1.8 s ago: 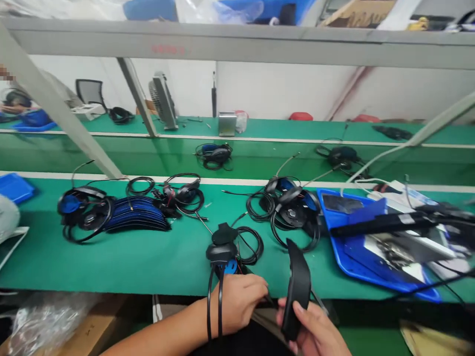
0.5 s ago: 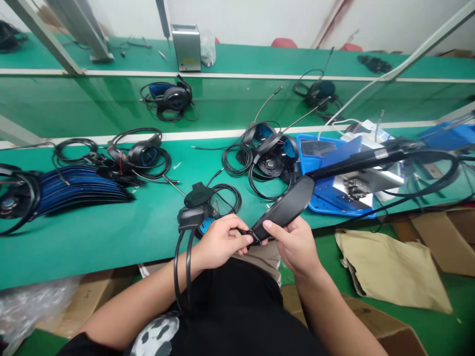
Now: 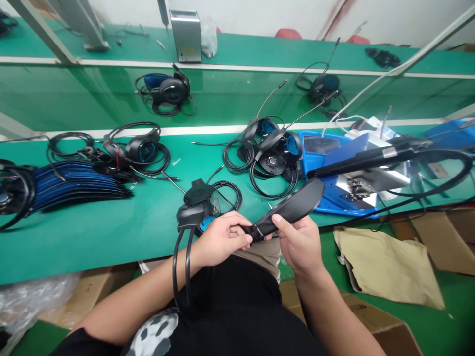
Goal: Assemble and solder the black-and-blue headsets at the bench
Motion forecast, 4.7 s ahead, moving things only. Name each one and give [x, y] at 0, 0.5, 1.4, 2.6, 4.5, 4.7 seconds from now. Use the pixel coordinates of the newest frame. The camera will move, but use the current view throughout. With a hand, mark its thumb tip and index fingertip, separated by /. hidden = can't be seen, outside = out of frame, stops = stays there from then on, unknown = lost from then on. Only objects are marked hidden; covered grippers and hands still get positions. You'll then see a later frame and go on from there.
black-and-blue padded headband strap: [291, 208] [306, 207] [313, 270] [323, 268] [272, 321] [268, 321]
black-and-blue headset with microphone and coiled cable: [191, 218] [192, 217] [198, 220] [196, 217] [211, 228] [213, 228]
left hand: [259, 241]/[253, 233] [257, 237]/[253, 233] [205, 253]/[223, 245] [202, 243]/[211, 237] [210, 257]/[218, 247] [212, 254]/[216, 247]
right hand: [272, 216]/[273, 221] [268, 220]/[271, 233] [257, 250]/[257, 247] [253, 255]/[258, 248] [240, 256]/[240, 255] [229, 262]/[230, 267]

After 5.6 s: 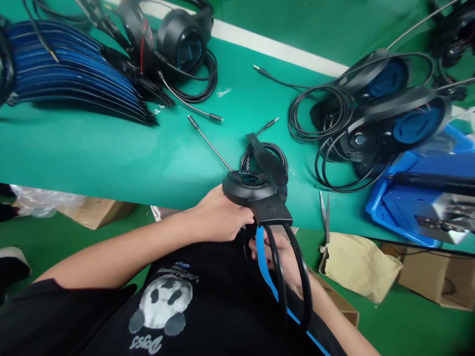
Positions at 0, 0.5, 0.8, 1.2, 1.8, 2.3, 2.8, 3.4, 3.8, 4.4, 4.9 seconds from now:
black-and-blue padded headband strap: hidden hidden [287, 313] [294, 323] [306, 317] [298, 326] [295, 331] [286, 324] [285, 321] stops
black-and-blue headset with microphone and coiled cable: [263, 206] [268, 205] [262, 204] [257, 201] [253, 199] [253, 199] [252, 194] [258, 195] stops
left hand: [247, 219]/[244, 220] [243, 218]/[242, 226] [243, 227]/[242, 231] [247, 225]/[244, 225] [263, 220]/[271, 208] [257, 223]/[259, 222] [255, 222]/[257, 221] [235, 218]/[244, 217] [224, 201]/[228, 187] [223, 200]/[229, 190] [223, 202]/[235, 193]

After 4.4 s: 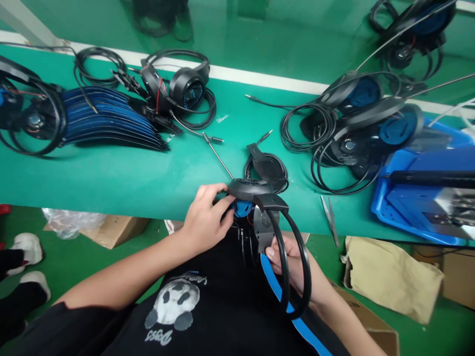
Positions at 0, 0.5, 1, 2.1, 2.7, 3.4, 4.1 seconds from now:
black-and-blue padded headband strap: [297, 320] [297, 320] [297, 319] [288, 297] [286, 309] [278, 288] [275, 289]
black-and-blue headset with microphone and coiled cable: [261, 202] [262, 201] [262, 201] [267, 198] [257, 191] [262, 190] [265, 193]
left hand: [230, 209]/[235, 200] [230, 212]/[240, 202] [232, 215]/[241, 208] [235, 230]/[244, 220] [232, 206]/[239, 182] [231, 220]/[235, 193] [228, 214]/[237, 198]
right hand: [263, 250]/[271, 260] [265, 248]/[273, 259] [265, 248]/[271, 258] [265, 250]/[277, 262] [261, 249]/[277, 259] [246, 227]/[262, 240] [250, 224]/[260, 228]

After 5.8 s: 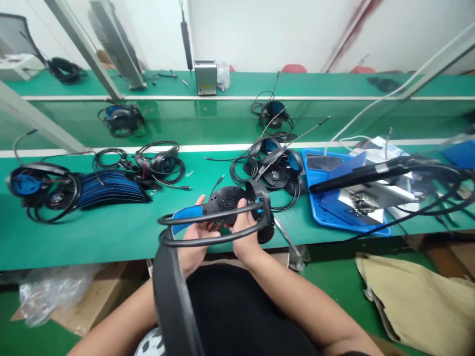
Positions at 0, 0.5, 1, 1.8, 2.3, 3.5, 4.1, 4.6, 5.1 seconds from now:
black-and-blue padded headband strap: [171, 287] [123, 219] [264, 201] [277, 250] [269, 254] [271, 262] [270, 259] [273, 258] [285, 265]
black-and-blue headset with microphone and coiled cable: [241, 210] [231, 238] [277, 234] [276, 216] [278, 219] [282, 225] stops
left hand: [222, 228]/[209, 195] [236, 212]/[239, 204] [284, 215]/[287, 211] [267, 213]/[273, 204] [280, 206]/[277, 208] [281, 210]/[279, 211] [282, 209]/[281, 214] [281, 206]/[281, 212] [281, 212]/[284, 211]
right hand: [236, 201]/[227, 203] [287, 253]/[274, 256] [266, 234]/[260, 231] [271, 210]/[264, 212] [280, 199]/[275, 197] [269, 191]/[268, 200] [260, 189]/[264, 196] [265, 199]/[265, 190] [261, 202]/[267, 198]

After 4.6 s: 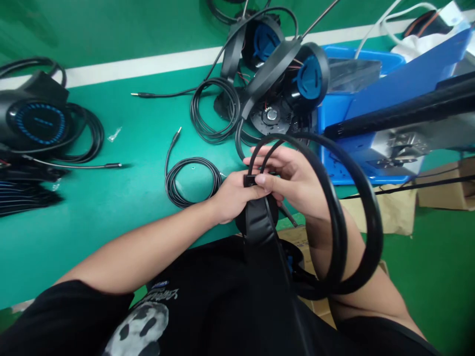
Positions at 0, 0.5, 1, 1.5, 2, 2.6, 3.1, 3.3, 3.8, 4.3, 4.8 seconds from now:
black-and-blue padded headband strap: [271, 292] [290, 297] [265, 280] [259, 286] [258, 291] [265, 300] [266, 306] [265, 308] [264, 308] [265, 307] [281, 304]
left hand: [281, 188]/[279, 192] [279, 194]/[284, 190] [280, 199]/[277, 186] [281, 206]/[278, 192] [283, 205]/[281, 197] [281, 198]/[277, 198] [284, 197]/[279, 201] [284, 200]/[280, 196] [282, 197]/[275, 194] [283, 197]/[276, 189] [279, 195]/[275, 180]
right hand: [253, 178]/[251, 155] [245, 183]/[255, 170] [298, 165]/[299, 147] [417, 128]/[474, 118] [262, 176]/[266, 173] [249, 172]/[251, 164] [248, 166]/[256, 169] [249, 167]/[253, 170] [250, 167]/[253, 171] [246, 168]/[253, 171] [251, 165]/[255, 168]

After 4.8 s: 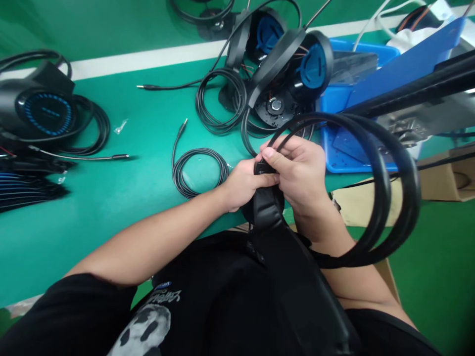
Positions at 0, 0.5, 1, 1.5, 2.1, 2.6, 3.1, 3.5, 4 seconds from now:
black-and-blue padded headband strap: [297, 282] [283, 278] [282, 279] [283, 281] [271, 227] [159, 199] [177, 210] [179, 198] [182, 205]
black-and-blue headset with microphone and coiled cable: [286, 200] [285, 199] [285, 200] [284, 199] [280, 205] [195, 211] [196, 210] [187, 189] [194, 202]
left hand: [288, 178]/[282, 166] [292, 181]/[284, 175] [291, 180]/[284, 172] [292, 178]/[282, 177] [287, 182]/[277, 176] [149, 158]/[153, 156] [154, 170]/[161, 161] [160, 162]/[168, 157] [158, 165]/[166, 158]
right hand: [260, 149]/[264, 153] [256, 154]/[262, 157] [256, 154]/[258, 152] [286, 156]/[291, 148] [307, 178]/[302, 174] [303, 175]/[291, 166] [129, 41]/[140, 20] [130, 9]/outside unknown

